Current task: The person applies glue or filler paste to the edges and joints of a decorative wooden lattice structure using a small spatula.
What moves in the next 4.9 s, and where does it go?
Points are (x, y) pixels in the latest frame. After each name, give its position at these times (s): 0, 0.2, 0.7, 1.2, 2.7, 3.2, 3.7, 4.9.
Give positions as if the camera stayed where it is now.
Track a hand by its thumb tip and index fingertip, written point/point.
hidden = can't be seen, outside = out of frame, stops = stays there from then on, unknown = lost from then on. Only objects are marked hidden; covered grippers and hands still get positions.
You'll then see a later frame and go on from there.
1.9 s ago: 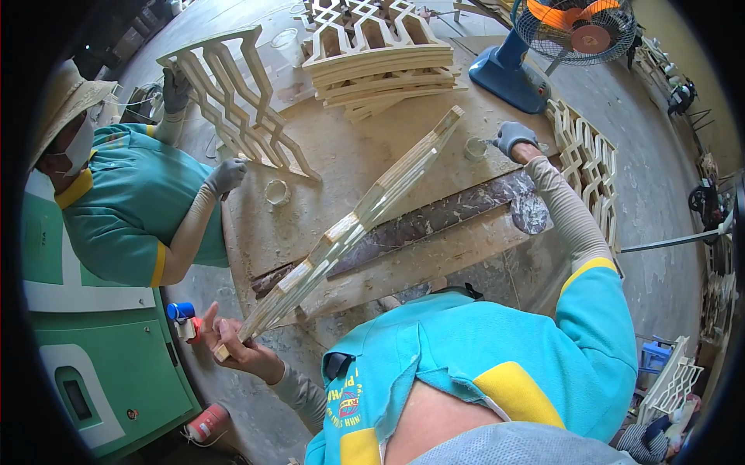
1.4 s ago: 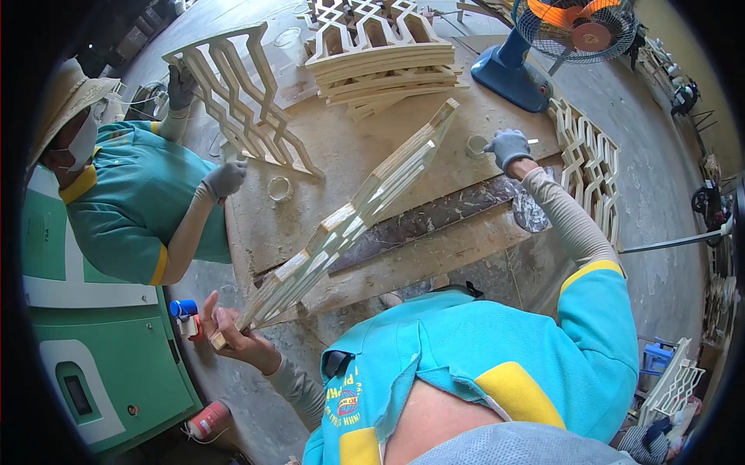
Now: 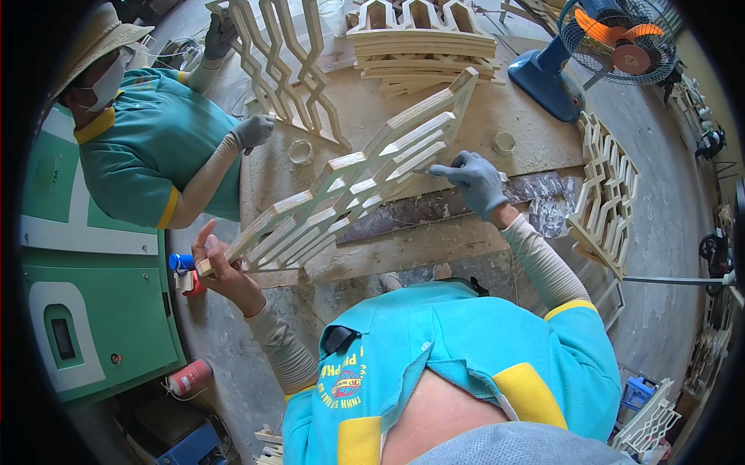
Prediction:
small metal spatula: (448, 173) (448, 172) (434, 184) (415, 191) (428, 194) (434, 187) (413, 203) (411, 206)
right hand: (459, 176)/(434, 173) (463, 178)/(437, 167) (448, 199)/(429, 178) (436, 205)/(416, 185) (438, 205)/(428, 196) (445, 204)/(431, 190) (427, 217)/(415, 204) (417, 215)/(411, 204)

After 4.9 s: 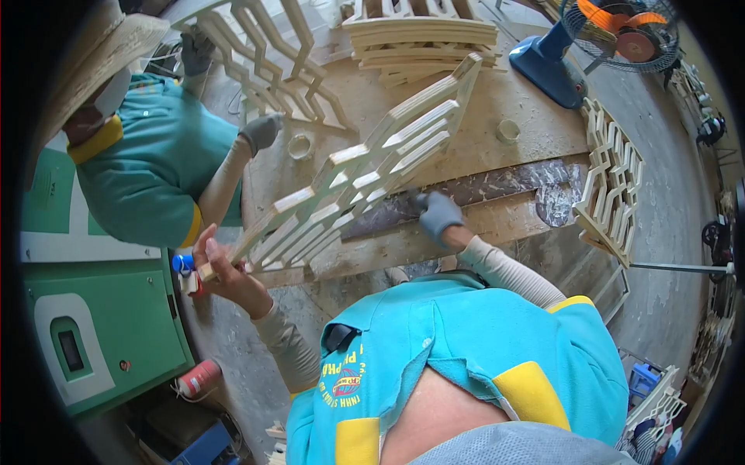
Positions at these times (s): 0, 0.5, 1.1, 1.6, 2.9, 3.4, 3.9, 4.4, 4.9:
wooden lattice panel: (355, 184) (370, 174) (371, 169) (365, 167) (368, 169) (355, 154) (357, 168) (388, 162) (394, 165)
small metal spatula: (417, 199) (522, 134) (523, 136) (489, 151) (442, 167) (451, 177) (434, 194) (466, 161) (469, 166)
left hand: (207, 243)/(212, 229) (213, 248)/(210, 230) (224, 240)/(219, 222) (220, 228)/(219, 211) (222, 226)/(222, 212) (217, 197)/(222, 192) (222, 211)/(233, 204) (246, 226)/(242, 210) (260, 240)/(255, 224)
right hand: (423, 208)/(416, 197) (520, 133)/(534, 133) (520, 135)/(521, 140) (493, 162)/(486, 149) (450, 171)/(441, 164) (454, 175)/(449, 178) (433, 177)/(430, 181) (473, 173)/(466, 155) (480, 186)/(466, 159)

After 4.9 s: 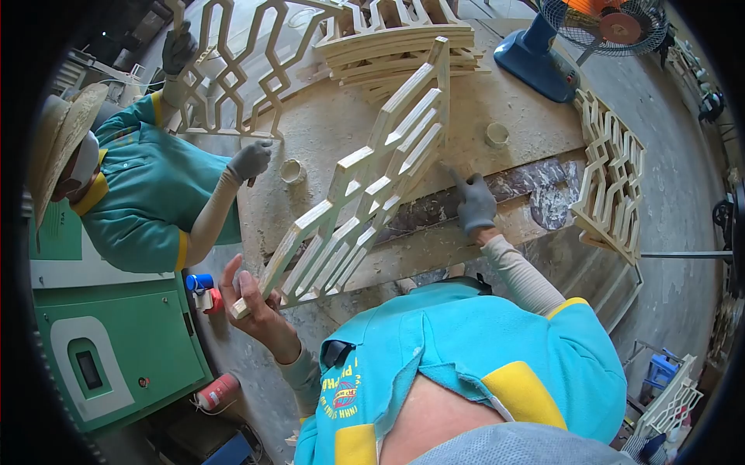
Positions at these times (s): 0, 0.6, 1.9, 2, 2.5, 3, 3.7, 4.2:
wooden lattice panel: (363, 192) (368, 192) (365, 184) (365, 184) (364, 183) (359, 182) (382, 188) (406, 230)
small metal spatula: (455, 177) (452, 171) (462, 162) (464, 155) (461, 157) (445, 177) (478, 174) (483, 136)
left hand: (242, 274)/(238, 260) (244, 278)/(238, 261) (238, 263)/(234, 248) (239, 265)/(236, 250) (237, 262)/(234, 247) (231, 247)/(239, 236) (259, 266)/(255, 249) (311, 318)/(307, 300)
right hand: (469, 196)/(451, 170) (459, 184)/(450, 170) (465, 172)/(455, 159) (469, 161)/(461, 150) (466, 165)/(464, 158) (446, 188)/(446, 171) (481, 181)/(480, 171) (490, 140)/(484, 134)

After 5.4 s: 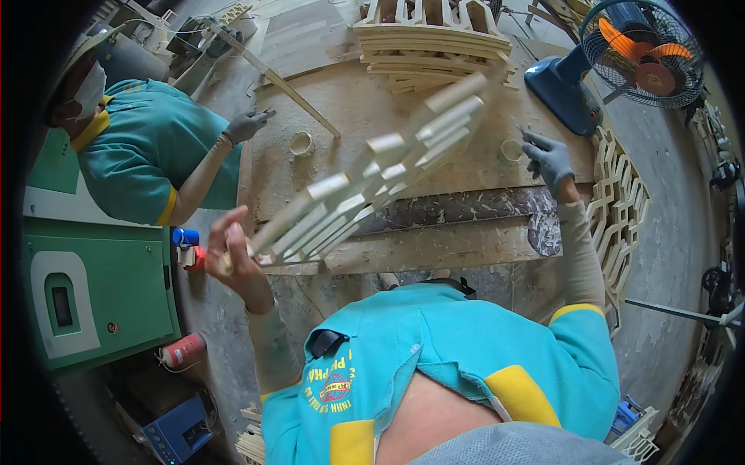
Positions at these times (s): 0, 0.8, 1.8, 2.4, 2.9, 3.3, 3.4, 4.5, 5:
wooden lattice panel: (372, 180) (379, 169) (379, 172) (388, 170) (393, 178) (398, 188) (399, 189) (257, 260) (196, 357)
small metal spatula: (529, 136) (449, 189) (445, 185) (441, 188) (460, 177) (463, 166) (459, 176) (443, 211) (385, 239)
left hand: (232, 228)/(240, 211) (239, 220)/(246, 208) (244, 226)/(250, 213) (247, 231)/(254, 217) (252, 244)/(257, 228) (273, 271)/(277, 248) (275, 274)/(278, 251) (143, 463)/(149, 443) outside/(149, 464)
right hand: (523, 146)/(520, 136) (456, 201)/(445, 188) (448, 195)/(441, 186) (450, 201)/(441, 190) (463, 189)/(459, 178) (466, 185)/(462, 177) (462, 188)/(459, 181) (452, 225)/(442, 206) (408, 256)/(391, 239)

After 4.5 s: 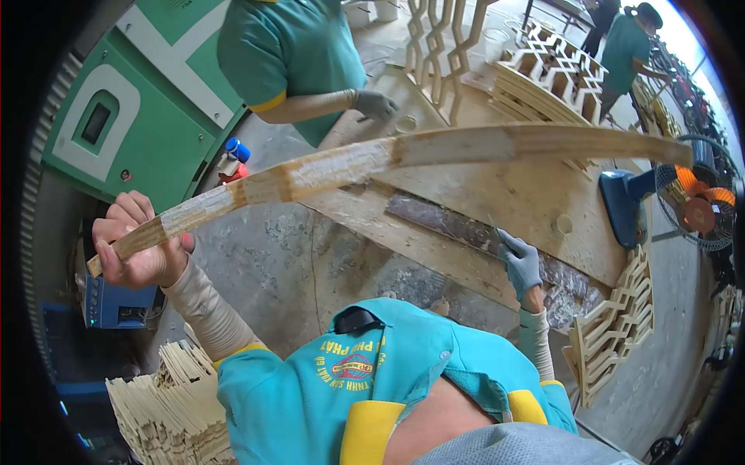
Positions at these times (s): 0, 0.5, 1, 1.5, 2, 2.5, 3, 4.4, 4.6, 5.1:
wooden lattice panel: (384, 155) (267, 189) (228, 212) (227, 217) (246, 225) (249, 217) (216, 185) (325, 206) (326, 198) (336, 197)
small metal spatula: (498, 235) (448, 227) (428, 233) (425, 235) (424, 243) (415, 243) (407, 239) (390, 228) (413, 204) (418, 198)
left hand: (99, 243)/(125, 236) (76, 272)/(95, 264) (76, 285)/(93, 274) (109, 263)/(119, 271) (126, 270)/(127, 278) (117, 293)/(124, 303) (85, 322)/(106, 327) (182, 245)/(195, 267) (199, 244)/(208, 267) (209, 242)/(211, 273)
right hand: (500, 249)/(499, 230) (457, 251)/(452, 229) (439, 254)/(431, 233) (436, 255)/(429, 235) (434, 264)/(428, 243) (427, 261)/(419, 242) (419, 255)/(409, 237) (408, 241)/(391, 225) (428, 221)/(416, 204) (432, 211)/(421, 198)

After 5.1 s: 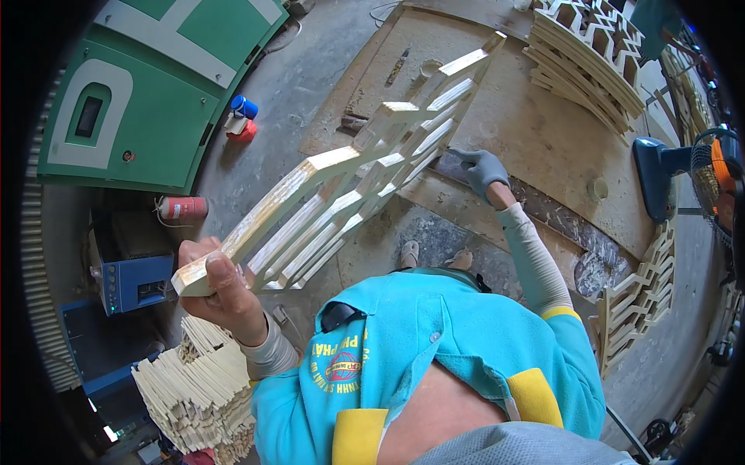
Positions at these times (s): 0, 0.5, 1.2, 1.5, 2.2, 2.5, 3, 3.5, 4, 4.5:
wooden lattice panel: (372, 165) (371, 164) (369, 158) (354, 170) (329, 183) (335, 179) (333, 172) (386, 147) (407, 137) (424, 124)
small metal spatula: (451, 150) (452, 160) (428, 183) (402, 202) (397, 205) (378, 213) (379, 230) (363, 225) (378, 213) hidden
left hand: (211, 248)/(222, 277) (219, 220)/(221, 248) (245, 186)/(241, 214) (251, 174)/(241, 196) (301, 143)/(272, 150) (314, 130)/(284, 131) (326, 16)/(288, 44) outside/(333, 3) outside/(347, 19) outside
right hand: (467, 166)/(454, 150) (464, 174)/(451, 159) (453, 208)/(435, 183) (439, 220)/(408, 203) (444, 225)/(408, 207) (435, 235)/(388, 213) (429, 244)/(390, 230) (412, 242)/(370, 228) (413, 230)/(372, 216) (390, 270)/(343, 259)

